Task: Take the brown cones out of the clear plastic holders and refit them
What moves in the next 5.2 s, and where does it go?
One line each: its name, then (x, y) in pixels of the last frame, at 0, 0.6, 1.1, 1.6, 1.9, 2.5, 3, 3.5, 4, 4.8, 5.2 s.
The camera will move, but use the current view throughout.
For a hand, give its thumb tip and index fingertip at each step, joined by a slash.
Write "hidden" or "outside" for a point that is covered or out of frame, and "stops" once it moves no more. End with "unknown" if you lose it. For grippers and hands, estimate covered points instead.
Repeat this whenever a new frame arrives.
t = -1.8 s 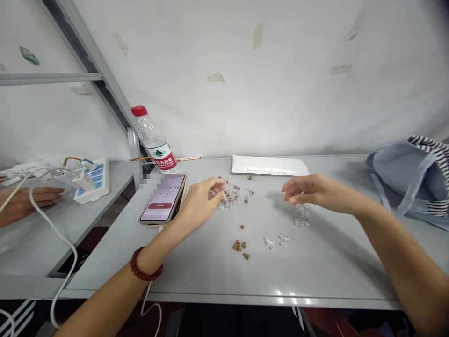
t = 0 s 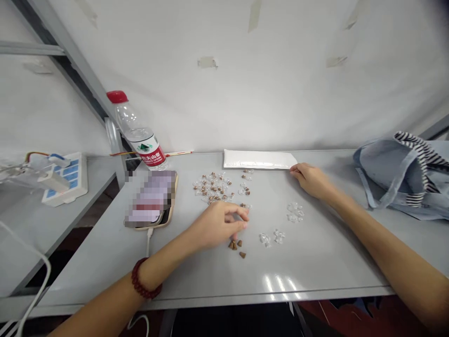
brown cone: hidden hidden (245, 214) (249, 221) (247, 222) (248, 218) (251, 217) (249, 227) (257, 236) (236, 208) hidden
clear plastic holder: (291, 172) (262, 192) (249, 214) (253, 220) (250, 221) (252, 216) (253, 217) (252, 227) (259, 236) (240, 207) hidden
left hand: (246, 227)/(248, 227) (241, 216)/(241, 217) (249, 216)/(247, 218) (252, 223)/(249, 223) (254, 226)/(248, 226) (251, 222)/(245, 220) (254, 222)/(245, 221) (254, 235)/(245, 229) (263, 247)/(249, 246) (242, 214)/(238, 212) (240, 245)/(241, 233)
right hand: (294, 172)/(289, 175) (265, 191)/(272, 189) (253, 216)/(245, 216) (260, 220)/(252, 223) (258, 220)/(251, 224) (260, 218)/(251, 221) (260, 217)/(251, 221) (258, 227)/(250, 233) (259, 235)/(255, 249) (268, 199)/(261, 192) (273, 247)/(269, 237)

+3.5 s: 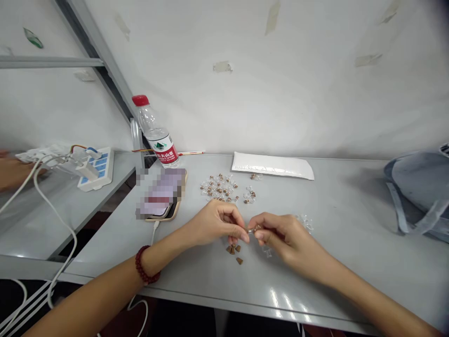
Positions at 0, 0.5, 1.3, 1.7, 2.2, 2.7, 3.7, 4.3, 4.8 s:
brown cone: (249, 230) (255, 240) (239, 209) hidden hidden hidden hidden hidden hidden
brown cone: hidden hidden hidden hidden (236, 245) (240, 241) (246, 232) (253, 238) (255, 233)
clear plastic holder: (252, 230) (257, 240) (243, 209) hidden hidden hidden hidden hidden hidden
clear plastic holder: (267, 250) (267, 250) (267, 250) (267, 250) (262, 252) (253, 237) (251, 231) (256, 236) (257, 233)
left hand: (252, 239)/(244, 232) (260, 253)/(246, 249) (245, 216)/(241, 214) (238, 246)/(240, 235) (237, 254)/(240, 250) (243, 248)/(237, 246) (246, 235)/(245, 237) (261, 247)/(248, 244) (267, 245)/(246, 242)
right hand: (258, 232)/(249, 237) (258, 240)/(252, 253) (272, 205)/(266, 196) (272, 254)/(269, 244) (263, 254)/(253, 249) (257, 241)/(258, 241) (256, 236)/(250, 234) (260, 236)/(253, 241) (263, 236)/(251, 234)

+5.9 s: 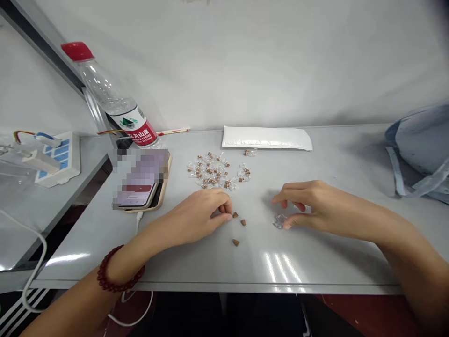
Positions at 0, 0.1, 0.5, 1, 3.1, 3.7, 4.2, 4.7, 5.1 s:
brown cone: (235, 215) (235, 215) (235, 215) (235, 215) (235, 215) (235, 214) (227, 203) (226, 196) (228, 196)
brown cone: (229, 214) (228, 214) (237, 214) (246, 209) (219, 167) hidden hidden hidden hidden
clear plastic holder: (279, 222) (279, 221) (261, 204) (250, 206) (215, 167) hidden hidden hidden hidden
clear plastic holder: hidden hidden hidden hidden hidden hidden hidden (296, 211) (287, 206)
left hand: (229, 214)/(228, 219) (229, 214)/(226, 219) (239, 214)/(237, 217) (245, 212)/(245, 212) (218, 171)/(220, 177) (236, 220)/(240, 219) (225, 209)/(228, 213) (222, 202)/(223, 204) (224, 202)/(226, 202)
right hand: (281, 220)/(274, 212) (280, 220)/(276, 217) (267, 208)/(264, 210) (257, 213)/(249, 213) unknown

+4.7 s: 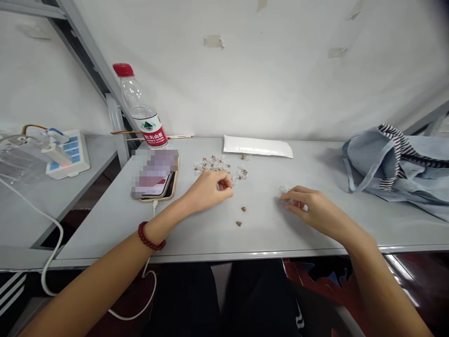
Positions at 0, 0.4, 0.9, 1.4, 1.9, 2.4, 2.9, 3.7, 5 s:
brown cone: (230, 188) (233, 187) (237, 183) (233, 177) (236, 177) (239, 175) (240, 177) (240, 178) hidden
clear plastic holder: (283, 199) (277, 196) (244, 180) (238, 178) (239, 179) (240, 178) (241, 178) (240, 179) hidden
left hand: (229, 190)/(230, 192) (231, 190)/(232, 190) (236, 186)/(237, 187) (232, 174)/(230, 177) (235, 175)/(233, 178) (237, 176)/(237, 177) (238, 178)/(239, 180) (235, 181)/(243, 180) (233, 201)/(233, 195)
right hand: (291, 204)/(280, 204) (286, 201)/(286, 205) (252, 179)/(250, 178) (246, 181)/(249, 180) (247, 180)/(245, 176) (244, 183)/(244, 183) (244, 185)/(243, 182) (244, 185)/(242, 179) (289, 191)/(283, 181)

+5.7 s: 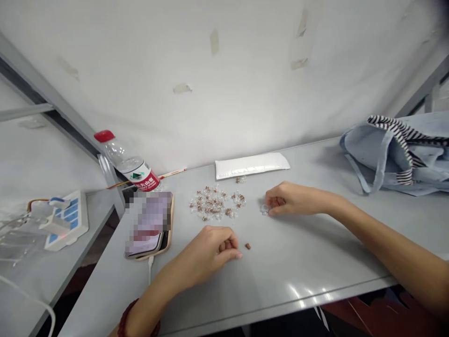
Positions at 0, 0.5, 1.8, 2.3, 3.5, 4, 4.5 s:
brown cone: (236, 253) hidden (248, 238) (253, 245) (234, 206) hidden hidden
brown cone: (248, 246) (248, 246) (248, 246) (248, 246) (248, 246) (250, 236) (247, 221)
clear plastic holder: (266, 205) (245, 199) (248, 235) (253, 244) (234, 209) hidden hidden
clear plastic holder: hidden hidden hidden hidden (256, 208) (248, 213) (248, 220)
left hand: (241, 252)/(237, 256) (244, 229)/(247, 228) (256, 244)/(252, 226) (252, 244)/(254, 236) (233, 218)/(233, 209) (251, 237)/(248, 241) (250, 225)/(247, 227)
right hand: (272, 210)/(274, 210) (252, 198)/(248, 199) (246, 233)/(254, 232) (247, 233)/(246, 223) (260, 210)/(258, 210) (254, 211)/(251, 209) (248, 217)/(246, 224)

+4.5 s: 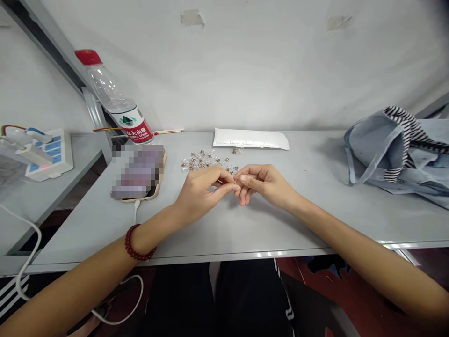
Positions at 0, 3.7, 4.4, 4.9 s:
right hand: (238, 177)/(234, 186) (263, 237)/(262, 245) (273, 226)/(269, 237) (248, 171)/(246, 165)

